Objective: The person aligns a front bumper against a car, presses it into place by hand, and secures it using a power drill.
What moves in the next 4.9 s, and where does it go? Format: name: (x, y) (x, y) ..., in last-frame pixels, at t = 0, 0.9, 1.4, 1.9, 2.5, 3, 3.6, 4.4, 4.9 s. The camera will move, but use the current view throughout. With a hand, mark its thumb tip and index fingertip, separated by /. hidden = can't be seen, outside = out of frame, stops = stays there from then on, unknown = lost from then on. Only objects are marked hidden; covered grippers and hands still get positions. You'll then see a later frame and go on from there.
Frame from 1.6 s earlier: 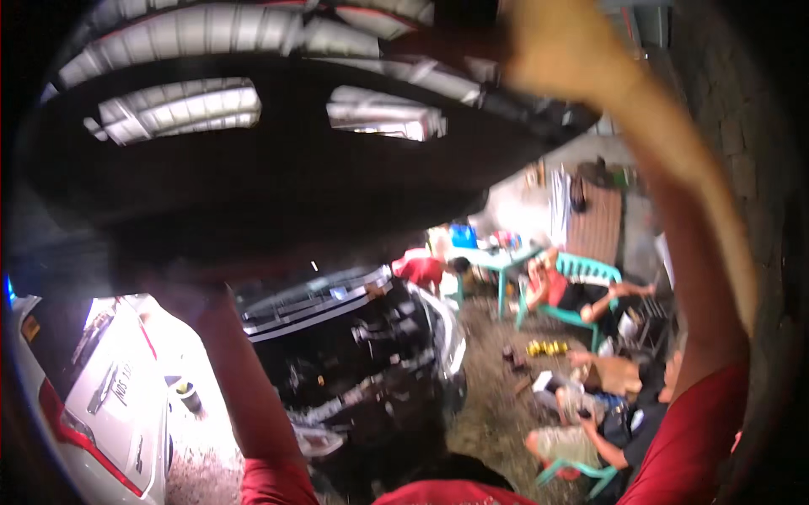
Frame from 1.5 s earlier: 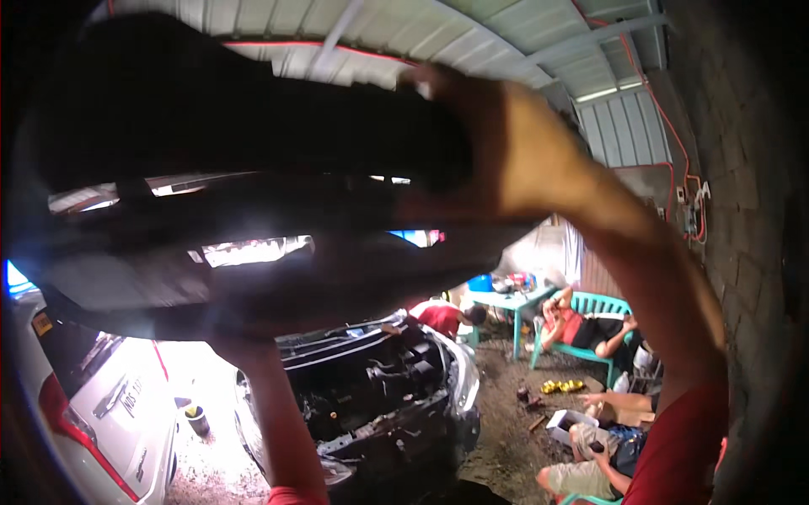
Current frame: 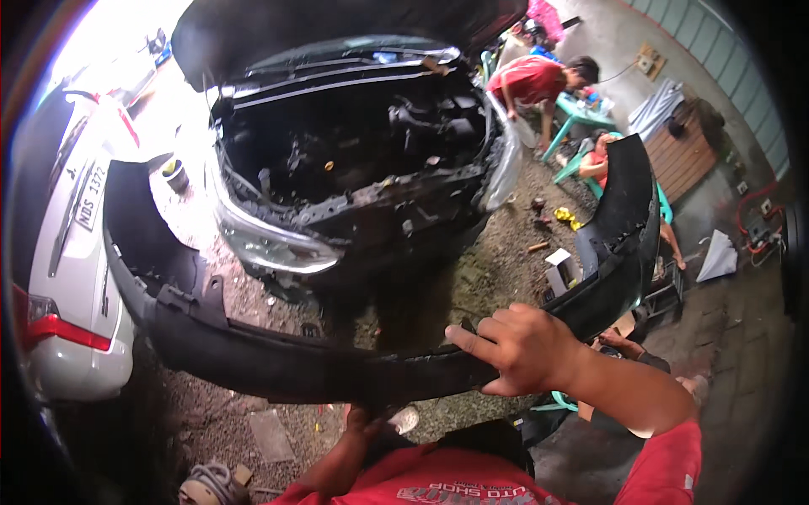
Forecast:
dark gray front bumper: (377, 376) (390, 392) (384, 402) (406, 390) (408, 372) (411, 337) (416, 309) (400, 291) (394, 289)
left hand: (362, 386)/(379, 378) (338, 440)/(342, 440) (260, 394)/(260, 333) (258, 404)/(249, 332) (320, 399)/(294, 337) (356, 361)/(330, 312) (361, 328)/(341, 288) (350, 313)/(332, 281) (352, 304)/(334, 298)
right hand: (487, 386)/(453, 336) (431, 385)/(410, 352) (422, 399)/(405, 366) (418, 397)/(398, 350) (452, 366)/(450, 350) (469, 334)/(468, 315) (455, 288)/(458, 291) (444, 290)/(443, 279) (439, 286)/(438, 273)

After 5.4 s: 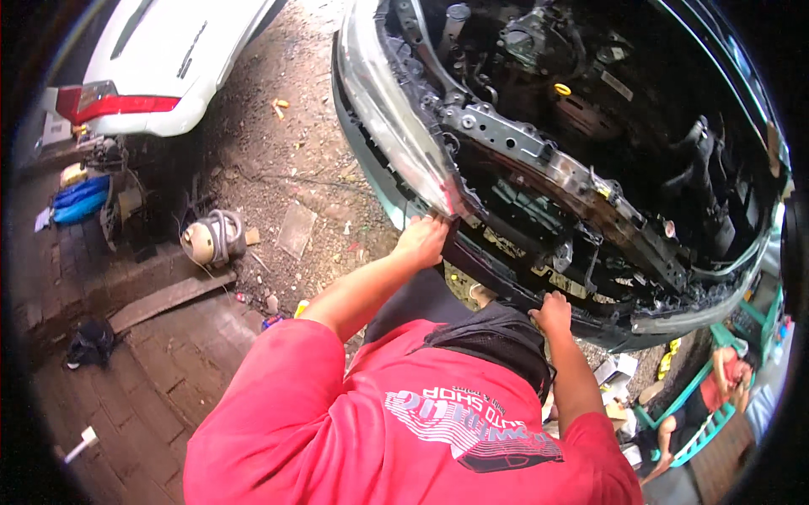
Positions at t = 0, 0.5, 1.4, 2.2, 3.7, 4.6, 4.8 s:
left hand: (440, 258)/(439, 226) (436, 267)/(443, 227) (389, 162)/(391, 167) (381, 156)/(369, 170) (389, 168)/(365, 167) (392, 155)/(369, 149) (393, 157)/(371, 151)
right hand: (531, 314)/(547, 302) (533, 311)/(549, 301) (541, 314)/(555, 304) (537, 310)/(550, 309) (545, 321)/(555, 319) (546, 314)/(557, 312) (547, 314)/(558, 311)

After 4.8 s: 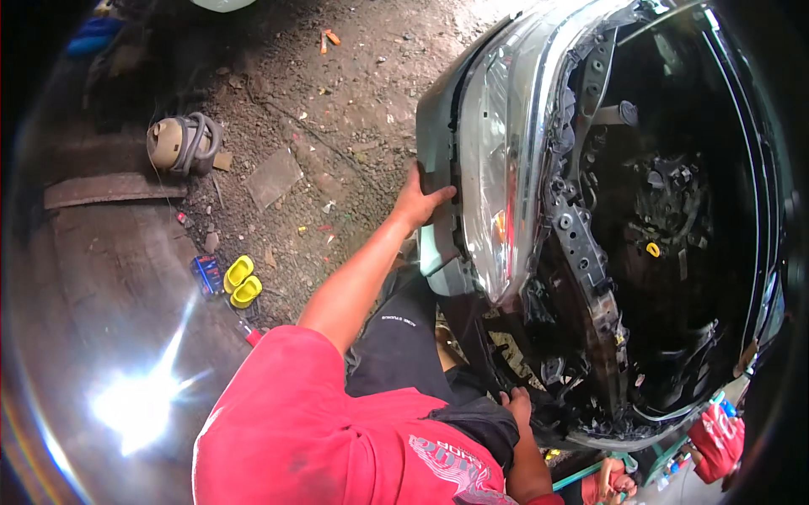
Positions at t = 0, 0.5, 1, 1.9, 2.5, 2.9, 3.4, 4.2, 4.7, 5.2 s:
dark gray front bumper: (479, 352) (480, 351) (477, 355) (480, 355) (483, 351) (485, 351) (480, 351) (466, 332) (494, 356) (521, 394)
left hand: (452, 192)/(425, 165) (446, 191)/(426, 165) (440, 195)/(420, 172) (448, 193)/(441, 181) (448, 185)/(437, 174) (441, 184)/(429, 174) (352, 112)/(345, 122) (388, 141)/(382, 139) (495, 350)/(504, 331) (535, 414)/(544, 394)
right hand: (502, 396)/(511, 397) (499, 394)/(508, 394) (493, 396)/(503, 396) (500, 394)/(510, 393) (504, 394)/(515, 391) (504, 390)/(514, 390) (505, 396)/(514, 395) (493, 380)/(501, 381) (499, 367)/(497, 366) (492, 340)/(493, 329)

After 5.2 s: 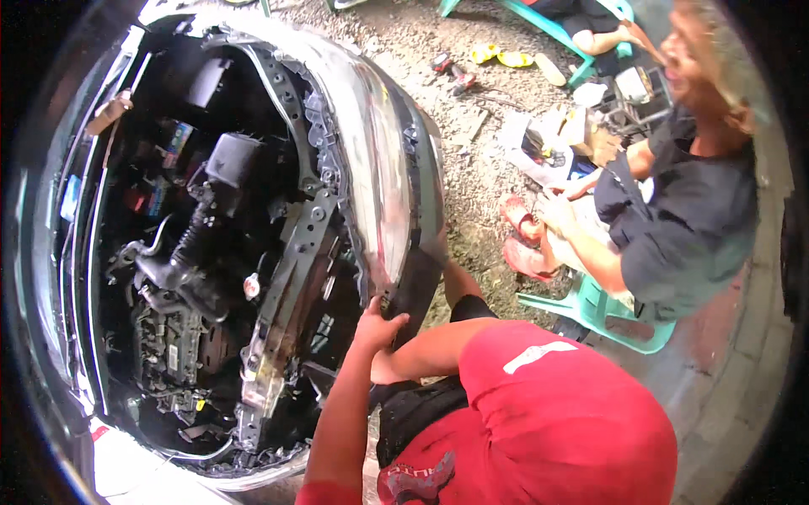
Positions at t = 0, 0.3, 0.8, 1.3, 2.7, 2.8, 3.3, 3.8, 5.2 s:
dark gray front bumper: (411, 297) (420, 304) (418, 313) (410, 304) (408, 294) (413, 291) (409, 298) (414, 289) (417, 169)
left hand: (403, 315)/(383, 300) (416, 308)/(404, 301) (415, 312)/(404, 300) (407, 312)/(400, 305) (406, 323)/(394, 316) (408, 319)/(398, 318) (396, 320)/(381, 310) (396, 330)/(380, 319) (262, 24)/(229, 26)
right hand: (367, 374)/(361, 368) (391, 392)/(383, 390) (453, 325)/(451, 319) (415, 223)/(437, 205) (405, 173)/(439, 143) (410, 170)/(439, 144) (411, 157)/(426, 139) (418, 114)/(436, 119) (331, 79)/(308, 72)

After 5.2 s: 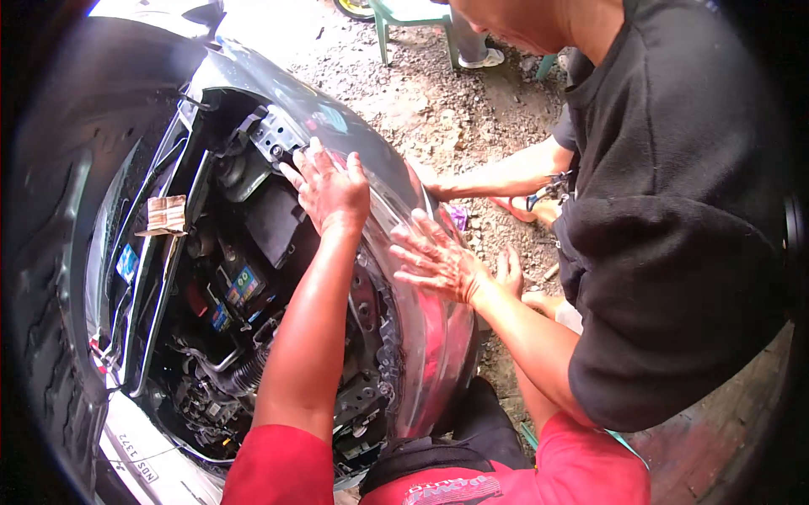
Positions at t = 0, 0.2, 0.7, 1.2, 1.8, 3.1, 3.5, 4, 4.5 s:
dark gray front bumper: (469, 364) (474, 348) (474, 348) (474, 348) (474, 348) (474, 348) (474, 348) (474, 348) (475, 321)
right hand: (418, 276)/(394, 263) (418, 262)/(398, 248) (420, 261)/(410, 248) (435, 164)/(441, 160) (441, 141)/(447, 145) (451, 191)/(426, 182) (440, 199)/(423, 179) (437, 211)/(423, 175) (427, 214)/(420, 185)

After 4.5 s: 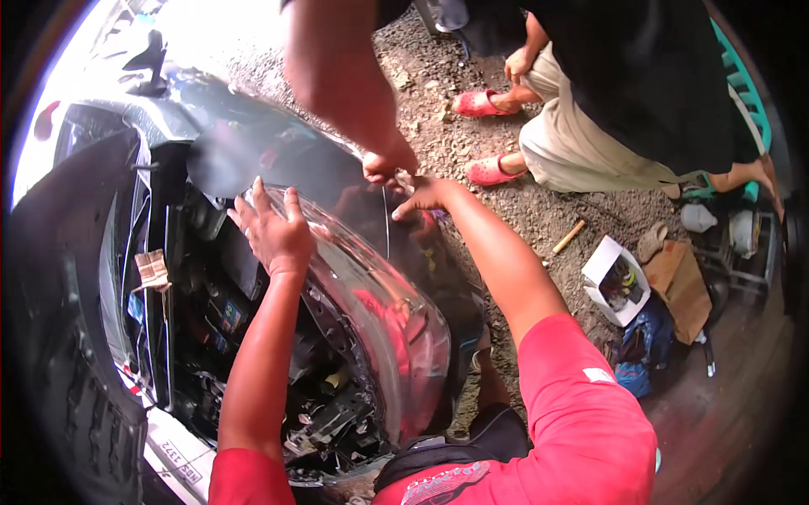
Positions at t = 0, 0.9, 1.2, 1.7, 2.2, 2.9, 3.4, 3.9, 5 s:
dark gray front bumper: (461, 322) (452, 353) (437, 351) (431, 333) (414, 334) (417, 343) (429, 342) (448, 350) (422, 387)
left hand: (290, 192)/(255, 181) (276, 195)/(247, 181) (279, 194)/(250, 179) (276, 196)/(246, 182) (270, 198)/(243, 184) (271, 199)/(243, 184) (275, 199)/(246, 186) (281, 198)/(251, 182) (276, 178)/(247, 166)
right hand: (394, 220)/(389, 185) (388, 203)/(384, 183) (384, 187)/(376, 181) (386, 177)/(368, 174) (388, 177)/(366, 176) (388, 182)/(367, 178) (387, 190)/(378, 177) (389, 199)/(383, 176) (517, 395)/(532, 385)

